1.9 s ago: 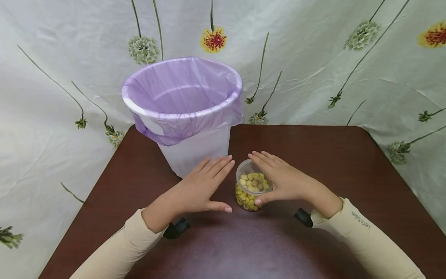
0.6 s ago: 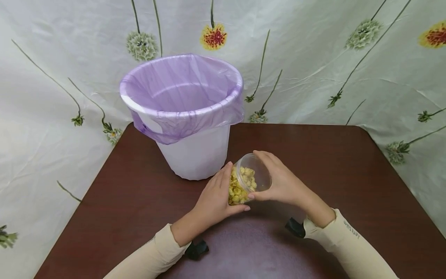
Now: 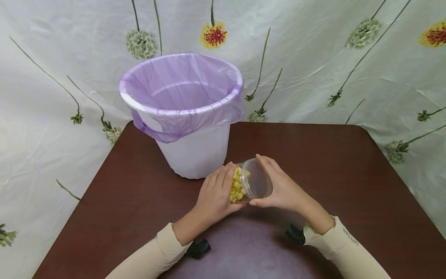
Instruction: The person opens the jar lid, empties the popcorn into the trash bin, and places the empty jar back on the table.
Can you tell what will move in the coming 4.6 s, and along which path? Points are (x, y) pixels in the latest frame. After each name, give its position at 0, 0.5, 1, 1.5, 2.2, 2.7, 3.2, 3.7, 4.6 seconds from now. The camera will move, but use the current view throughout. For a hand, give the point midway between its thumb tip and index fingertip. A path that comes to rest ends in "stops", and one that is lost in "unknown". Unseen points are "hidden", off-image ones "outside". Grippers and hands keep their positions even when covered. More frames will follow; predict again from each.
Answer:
clear round jar lid: (257, 179) (256, 185) (257, 184) (257, 182) (258, 182) (257, 182) (263, 181) (291, 169) (294, 181)
right hand: (244, 178) (246, 186) (243, 182) (245, 178) (245, 178) (244, 183) (246, 180) (280, 167) (279, 171)

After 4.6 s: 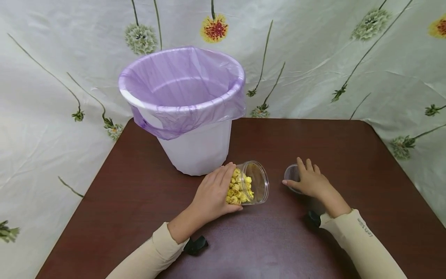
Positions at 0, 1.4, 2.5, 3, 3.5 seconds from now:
clear plastic jar: (245, 184) (244, 185) (194, 94) (176, 48) (162, 13)
yellow popcorn: (239, 188) (238, 189) (199, 113) (177, 58) (161, 17)
left hand: (230, 187) (229, 188) (179, 111) unknown
right hand: (282, 168) (230, 75) stops

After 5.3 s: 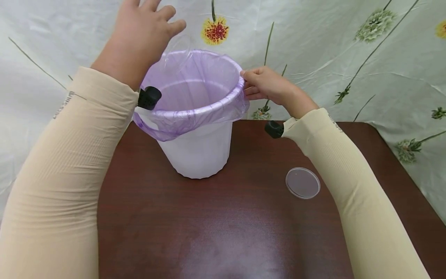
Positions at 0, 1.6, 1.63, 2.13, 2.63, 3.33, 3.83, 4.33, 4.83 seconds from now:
clear plastic jar: (166, 45) (166, 27) (167, 27) (205, 42) (242, 87) (249, 162) (251, 188) (250, 199) (251, 199)
left hand: (160, 27) (150, 12) (152, 13) (186, 33) (220, 95) (229, 164) (235, 188) (235, 200) (235, 199)

